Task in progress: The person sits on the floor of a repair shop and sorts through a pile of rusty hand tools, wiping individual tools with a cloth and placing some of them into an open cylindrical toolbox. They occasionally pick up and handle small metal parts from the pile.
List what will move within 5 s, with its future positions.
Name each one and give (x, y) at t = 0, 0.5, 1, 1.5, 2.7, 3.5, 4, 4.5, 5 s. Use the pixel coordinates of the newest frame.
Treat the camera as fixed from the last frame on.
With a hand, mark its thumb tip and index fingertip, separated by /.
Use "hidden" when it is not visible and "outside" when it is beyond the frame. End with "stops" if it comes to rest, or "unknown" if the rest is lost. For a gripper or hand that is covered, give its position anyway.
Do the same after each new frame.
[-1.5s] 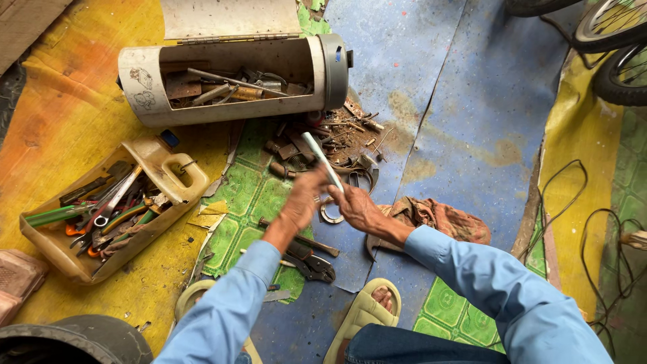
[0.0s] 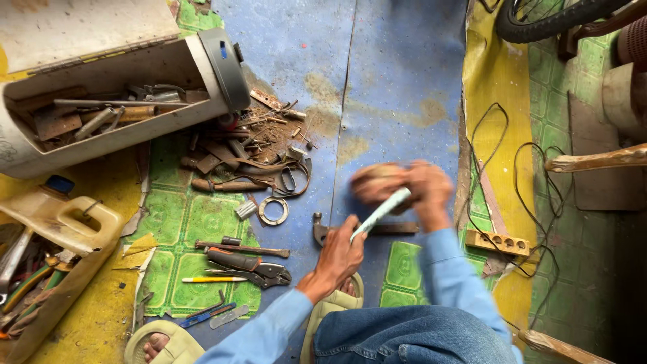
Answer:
pale blue tube: (380, 212) (357, 188) (316, 188) (169, 192) outside stops
dirty reddish cloth: (386, 184) (349, 205) (325, 217) (367, 226) (349, 198) stops
rusty wooden-handled tool: (235, 186) (235, 186) (235, 186) (235, 186) (235, 186) (224, 182) (246, 194) (238, 191) (238, 191)
left hand: (363, 231)/(358, 232) (356, 226)/(359, 234) (322, 191)/(324, 196) (119, 192)/(134, 200) (63, 207)/(53, 211) (250, 216)/(242, 203) (239, 212)/(232, 200) (257, 216)/(255, 203) (258, 212)/(244, 200)
right hand: (413, 155)/(408, 156) (353, 203)/(350, 197) (337, 226)/(337, 206) (369, 223)/(374, 202) (280, 217)/(258, 193) (242, 193)/(246, 177) (271, 172)/(265, 163) (307, 182)/(299, 173) (308, 163)/(303, 158)

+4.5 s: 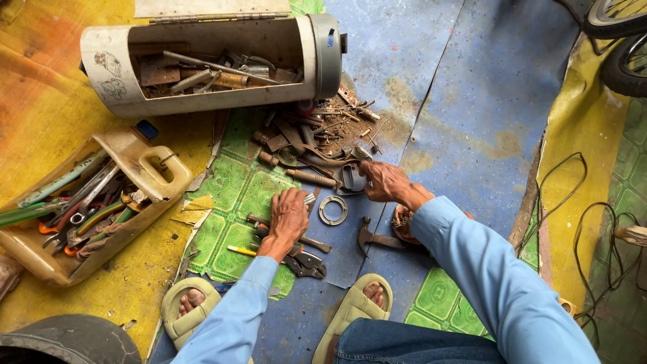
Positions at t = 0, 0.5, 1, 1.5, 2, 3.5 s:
ribbed silver metal block: (308, 200) (299, 196) (303, 200) (267, 191) (267, 203) (295, 198)
small silver metal piece: (362, 154) (362, 154) (362, 154) (315, 180) (281, 199) (305, 190)
left hand: (306, 204)/(307, 191) (309, 201)/(299, 186) (314, 205)/(305, 202) (272, 196)/(269, 196) (275, 196)/(271, 200) (294, 188)/(302, 191)
right hand: (365, 184)/(358, 173) (372, 167)/(368, 161) (360, 156)/(370, 143) (317, 177)/(317, 176) (279, 204)/(284, 205) (302, 193)/(304, 185)

